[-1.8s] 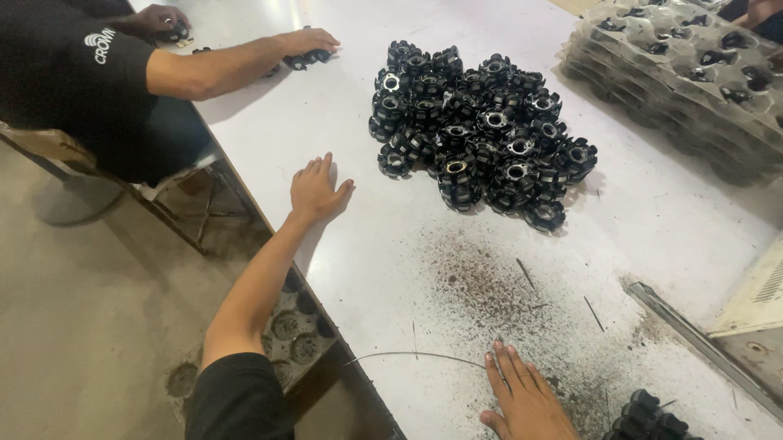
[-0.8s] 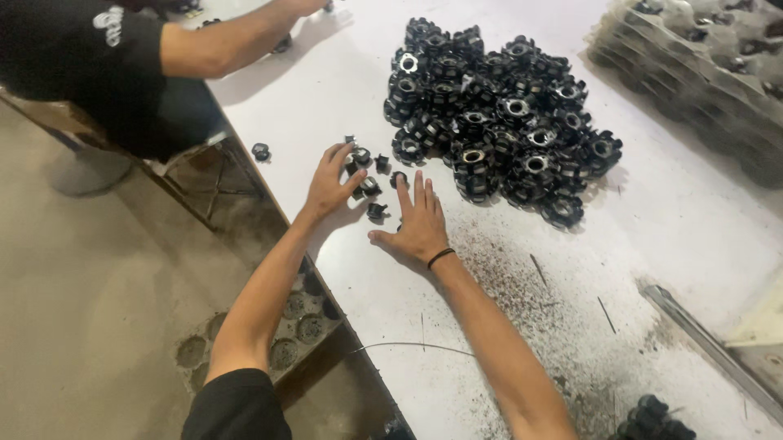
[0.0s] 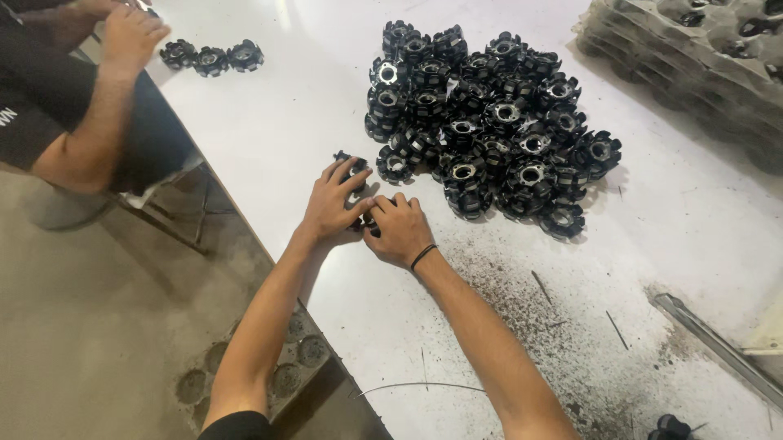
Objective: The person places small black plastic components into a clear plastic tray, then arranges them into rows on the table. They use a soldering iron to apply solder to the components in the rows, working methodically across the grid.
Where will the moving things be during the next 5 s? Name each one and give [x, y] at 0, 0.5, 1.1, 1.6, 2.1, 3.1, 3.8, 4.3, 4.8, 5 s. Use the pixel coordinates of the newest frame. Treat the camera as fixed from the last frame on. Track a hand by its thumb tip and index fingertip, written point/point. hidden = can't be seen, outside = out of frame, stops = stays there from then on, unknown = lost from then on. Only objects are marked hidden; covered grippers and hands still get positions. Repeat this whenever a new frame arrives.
handful of small black plastic bobbins: [377, 222] [437, 245] outside outside stops
handful of small black plastic bobbins: [355, 189] [360, 221] [487, 296] outside outside outside outside outside outside outside
left hand: [374, 203]/[368, 168] [368, 215]/[361, 204] [483, 296]/[485, 283] outside outside outside outside outside outside outside
right hand: [361, 230]/[368, 209] [425, 252]/[435, 234] outside outside outside outside outside outside outside outside

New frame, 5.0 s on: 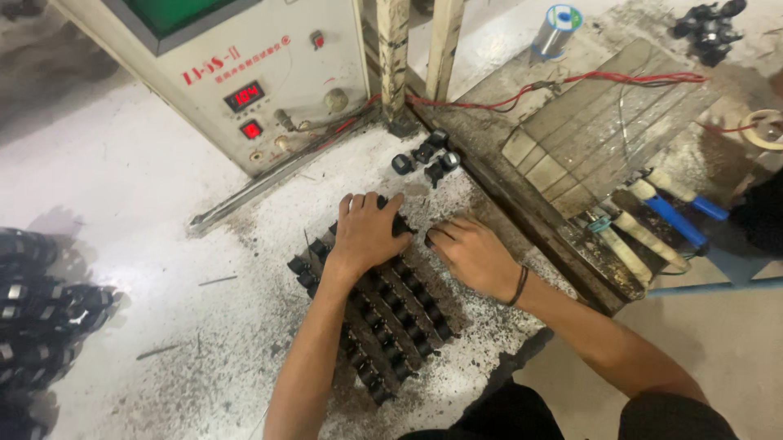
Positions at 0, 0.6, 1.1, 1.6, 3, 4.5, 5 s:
handful of small black plastic bobbins: [432, 238] [468, 228] [455, 272] [427, 252] [418, 242] stops
left hand: [408, 237]/[399, 193] [407, 233]/[398, 192] [410, 245]/[394, 194] [412, 247]/[411, 243] [431, 274]/[431, 269] [446, 308]/[447, 303] [452, 309]/[453, 305]
right hand: [442, 248]/[434, 232] [450, 269]/[443, 247] [455, 288]/[463, 276] [455, 252]/[453, 237] [452, 207]/[453, 191] [486, 268]/[465, 252] [475, 327]/[477, 321]

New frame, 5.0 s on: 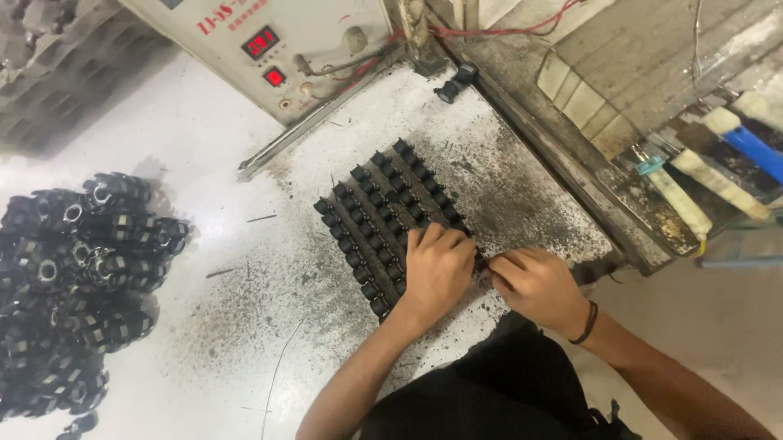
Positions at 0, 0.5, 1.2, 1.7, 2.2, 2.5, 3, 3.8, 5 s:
blue-handled soldering iron: [763, 111] [763, 111] [763, 111] [763, 111] [765, 118] outside [553, 258] [636, 304] [613, 271]
thin solder wire: [276, 367] hidden hidden [263, 425] [407, 379] [528, 339] [550, 288] hidden hidden
left hand: [469, 254]/[471, 250] [402, 147]/[400, 131] [300, 223]/[286, 205] [300, 332]/[299, 326] [383, 377]/[394, 371] [508, 342]/[518, 337] [568, 290]/[577, 283] [479, 290]/[478, 263] [446, 263]/[441, 236]
right hand: [493, 273]/[494, 267] [490, 274]/[480, 252] [515, 261]/[517, 242] [539, 254]/[541, 242] [740, 145]/[758, 123] outside [579, 326]/[584, 318] [650, 320]/[659, 296] [624, 277]/[630, 259]

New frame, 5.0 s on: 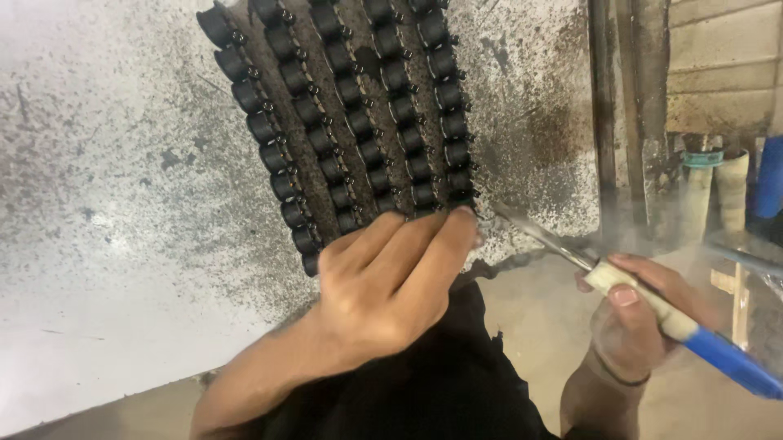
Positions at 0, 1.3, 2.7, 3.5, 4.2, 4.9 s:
blue-handled soldering iron: [630, 293] [623, 260] [597, 247] [619, 187] [635, 166] [599, 161]
thin solder wire: hidden [470, 166] hidden hidden hidden [325, 281]
left hand: [446, 231]/[461, 195] [442, 183]/[451, 158] [453, 180]/[455, 164] [441, 148]/[445, 127] [424, 59]/[447, 10] [446, 118]/[454, 92]
right hand: [624, 290]/[629, 265] [617, 259]/[653, 238] [569, 236]/[591, 206] [608, 189]/[620, 163] [634, 167]/[660, 143] [574, 158]/[600, 116]

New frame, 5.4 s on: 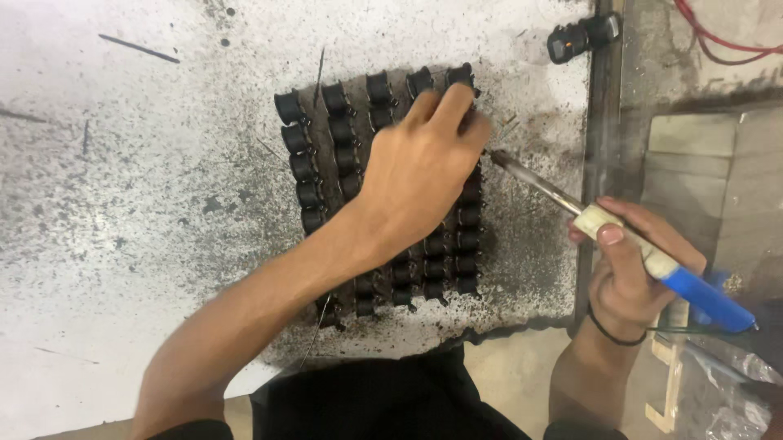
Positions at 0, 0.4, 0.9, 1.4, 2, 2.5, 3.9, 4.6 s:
blue-handled soldering iron: [621, 241] [617, 235] [632, 218] [625, 201] [644, 168] [627, 159] [602, 203] [588, 162]
thin solder wire: [321, 318] [322, 327] [303, 348] [320, 316] [314, 325] [310, 313] [286, 341] hidden
left hand: [464, 125]/[475, 112] [460, 162]/[463, 155] [480, 114]/[517, 84] [450, 135]/[458, 125] [473, 117]/[512, 59] [445, 106]/[452, 96] [435, 70]/[452, 54] [424, 109]/[432, 95]
right hand: [618, 236]/[619, 214] [594, 222]/[602, 199] [624, 201]/[611, 184] [605, 184]/[608, 162] [632, 154]/[628, 128] [606, 141]/[606, 128] [596, 192]/[594, 175] [567, 144]/[569, 130]

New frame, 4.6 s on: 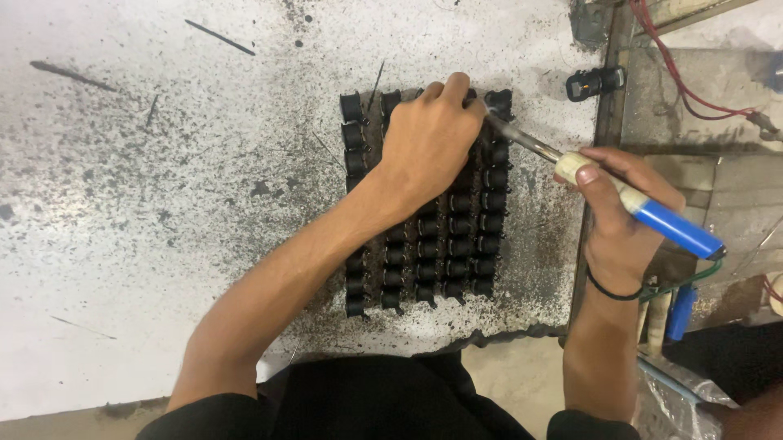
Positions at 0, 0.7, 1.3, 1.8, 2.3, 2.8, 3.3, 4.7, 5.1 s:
blue-handled soldering iron: [602, 183] [599, 220] [597, 211] [591, 247] [584, 243] [584, 273] [579, 269] [599, 302] [577, 321]
left hand: [454, 127]/[463, 115] [445, 145]/[455, 132] [465, 148]/[471, 133] [443, 177]/[452, 163] [459, 175]/[465, 162] [440, 204]/[452, 185] [456, 201]/[463, 186] [450, 225]/[459, 207] [440, 253]/[452, 232]
right hand: [587, 166]/[586, 156] [593, 204]/[588, 195] [578, 197]/[588, 181] [588, 238]/[588, 223] [570, 230]/[584, 215] [578, 262]/[582, 249] [562, 255]/[578, 240] [578, 289]/[591, 271] [570, 313]/[583, 298]

